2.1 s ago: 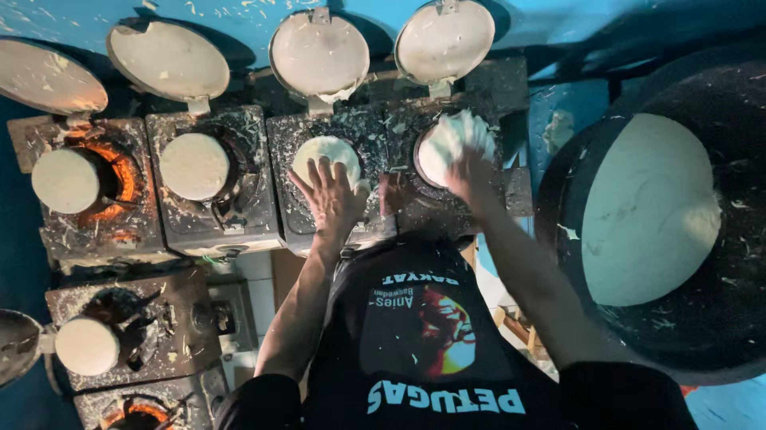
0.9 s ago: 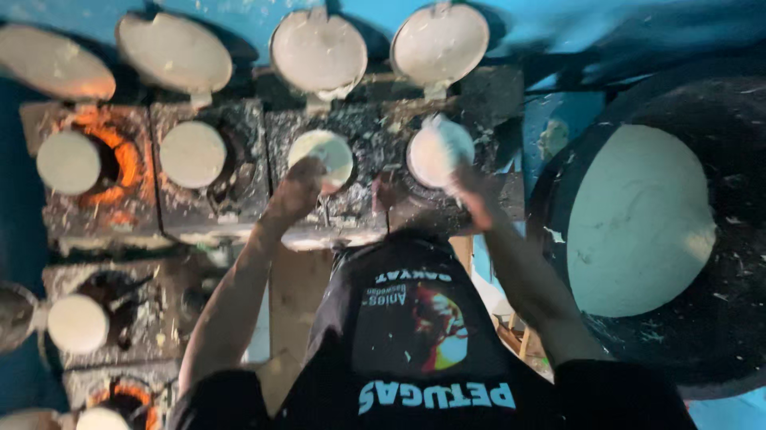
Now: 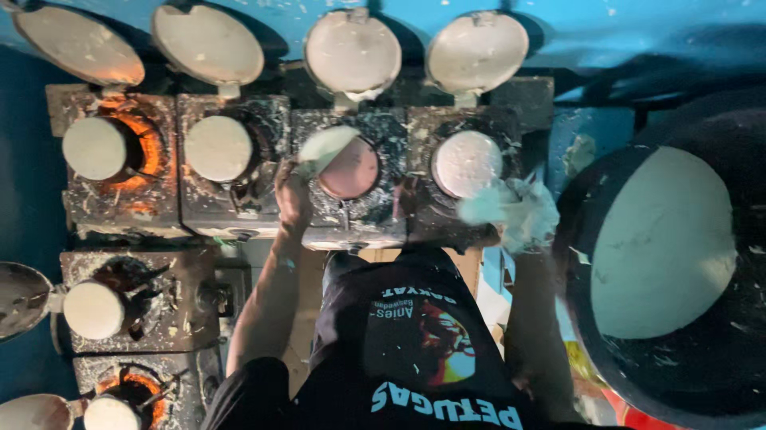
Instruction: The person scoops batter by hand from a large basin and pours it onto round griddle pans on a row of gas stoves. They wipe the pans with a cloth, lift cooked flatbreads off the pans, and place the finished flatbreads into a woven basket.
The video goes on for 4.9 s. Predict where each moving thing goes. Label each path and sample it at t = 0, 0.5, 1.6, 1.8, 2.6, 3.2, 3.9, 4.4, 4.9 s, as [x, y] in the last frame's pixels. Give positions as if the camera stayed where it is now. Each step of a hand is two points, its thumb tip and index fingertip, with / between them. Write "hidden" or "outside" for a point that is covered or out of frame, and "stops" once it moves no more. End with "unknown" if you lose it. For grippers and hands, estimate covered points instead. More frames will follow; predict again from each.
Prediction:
stack of thin round flatbreads: [326, 148] [219, 146] [212, 146] [212, 146] [212, 146] [212, 146] [66, 193] [77, 305] [77, 310]
sticky lump of white dough: [506, 209] [345, 169] [382, 155] [359, 164] [385, 157] [419, 156] [345, 159] [236, 134] [237, 139]
left hand: [303, 161]/[310, 150] [208, 172]/[213, 155] [240, 182]/[234, 159] [247, 188]/[234, 158] [255, 163]/[234, 148] [258, 152]/[215, 129] [44, 215]/[46, 213] [112, 318]/[93, 309] [125, 329]/[105, 317]
right hand: [541, 186]/[508, 180] [336, 184]/[339, 164] [366, 163]/[384, 149] [336, 180]/[348, 160] [414, 127]/[383, 141] [425, 133]/[399, 131] [337, 151]/[324, 144] [226, 156]/[225, 146] [223, 165]/[226, 151]

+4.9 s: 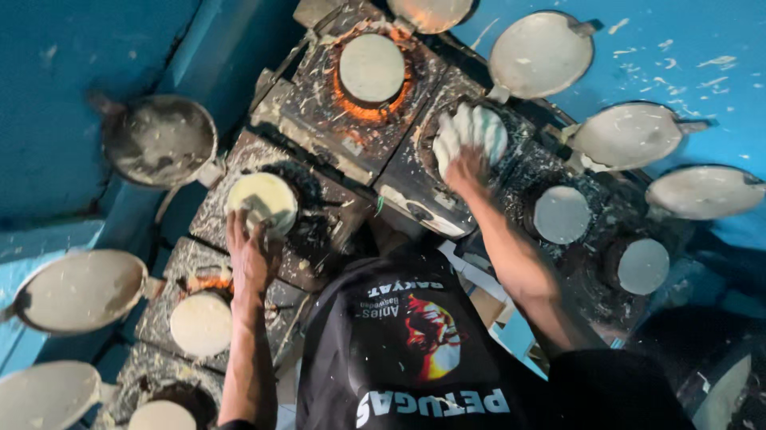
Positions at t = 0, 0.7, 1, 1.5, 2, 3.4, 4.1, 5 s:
sticky lump of white dough: [470, 136] [496, 136] [472, 140] [539, 149] [530, 177] [373, 59] [374, 52] [407, 55]
left hand: [275, 243]/[267, 223] [272, 244]/[252, 217] [263, 234]/[242, 203] [355, 132]/[357, 111] [370, 85]/[368, 63] [276, 232]/[269, 214] [287, 226]/[268, 213] [295, 233]/[264, 213]
right hand: [442, 148]/[446, 137] [478, 132]/[488, 121] [452, 150]/[461, 135] [567, 136]/[536, 123] [551, 164]/[526, 155] [367, 89]/[370, 71] [353, 55]/[366, 36] [421, 10]/[403, 17]

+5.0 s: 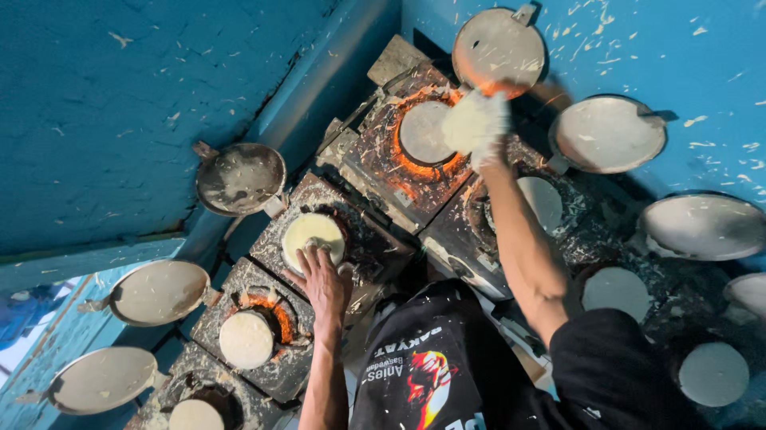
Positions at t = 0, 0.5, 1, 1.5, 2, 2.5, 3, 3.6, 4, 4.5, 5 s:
stack of thin round flatbreads: [312, 241] [312, 241] [205, 306] [242, 338] [241, 337] [241, 337] [241, 337] [241, 337] [241, 337] [145, 419] [189, 429]
sticky lump of white dough: [475, 124] [460, 188] [326, 251] [313, 249] [298, 278] [303, 253] [312, 221] [334, 220] [365, 260] [271, 347] [261, 326]
left hand: [346, 272]/[322, 250] [319, 254]/[312, 237] [233, 334]/[216, 319] [268, 365]/[257, 353] [263, 345]/[242, 337] [282, 352]/[259, 337] [279, 348]/[259, 337] [283, 353]/[259, 340] [275, 344]/[256, 333] outside outside
right hand: [495, 87]/[476, 89] [467, 156]/[441, 162] [319, 258]/[305, 259] [310, 279]/[295, 254] [283, 298]/[271, 269] [280, 264]/[277, 229] [283, 236]/[301, 204] [340, 181]/[320, 186] [367, 229]/[348, 236] [261, 353]/[252, 344] [267, 355]/[262, 338]

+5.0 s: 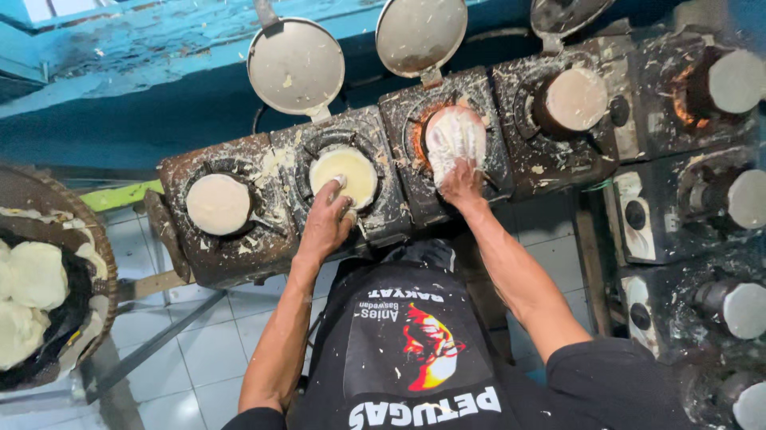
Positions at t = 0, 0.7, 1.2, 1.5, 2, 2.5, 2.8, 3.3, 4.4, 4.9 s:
sticky lump of white dough: [456, 141] [475, 124] [467, 121] [472, 116] [505, 124] [558, 251] [542, 399] outside hidden hidden
left hand: [350, 217]/[350, 201] [361, 212]/[351, 188] [362, 209]/[350, 191] [360, 209]/[350, 189] [367, 208]/[350, 188] [431, 229]/[432, 206] [499, 344]/[514, 337] outside outside outside
right hand: [439, 171]/[439, 154] [456, 121]/[454, 92] [452, 114]/[455, 100] [456, 104]/[459, 98] [540, 96]/[504, 95] [570, 238]/[549, 222] [565, 393]/[552, 368] outside outside outside

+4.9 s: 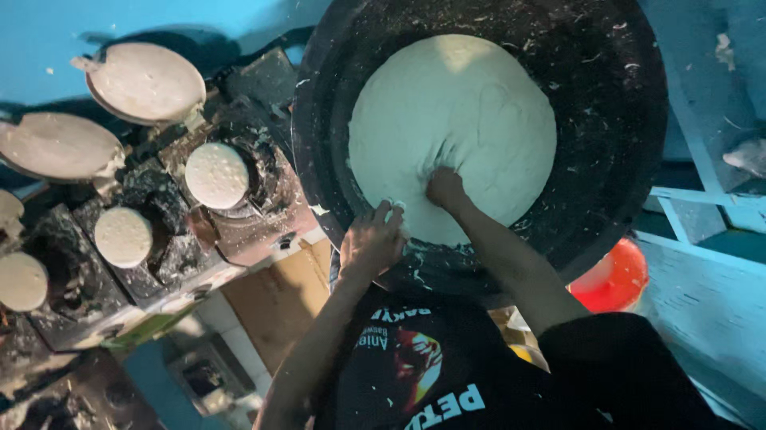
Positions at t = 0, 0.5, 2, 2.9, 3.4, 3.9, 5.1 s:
sticky lump of white dough: hidden [470, 228] [511, 149] [485, 182] [496, 185] [498, 125] hidden
right hand: [423, 184]/[431, 178] [460, 223]/[455, 227] [568, 133]/[533, 115] [499, 159]/[474, 159] [521, 156]/[498, 149] [476, 155]/[489, 150] [431, 199]/[435, 199]

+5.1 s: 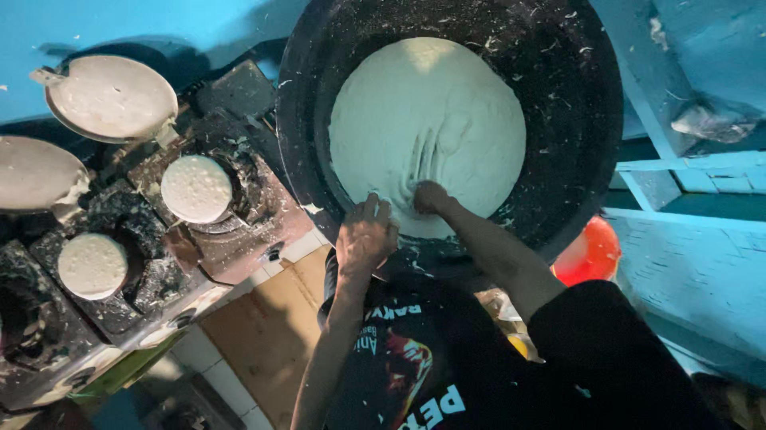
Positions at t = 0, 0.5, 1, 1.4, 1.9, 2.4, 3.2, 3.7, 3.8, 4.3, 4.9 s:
sticky lump of white dough: hidden [484, 200] [567, 82] [502, 132] [459, 155] [226, 264] outside outside outside outside outside
left hand: [392, 222]/[384, 209] [393, 223]/[385, 206] [392, 217]/[385, 205] [394, 216]/[384, 202] [398, 201]/[392, 189] [296, 340]/[288, 326] outside outside outside outside outside
right hand: [415, 198]/[419, 197] [472, 202]/[455, 210] [550, 98]/[533, 82] [500, 121]/[501, 118] [459, 103]/[445, 108] [177, 251]/[163, 253] outside outside outside outside outside

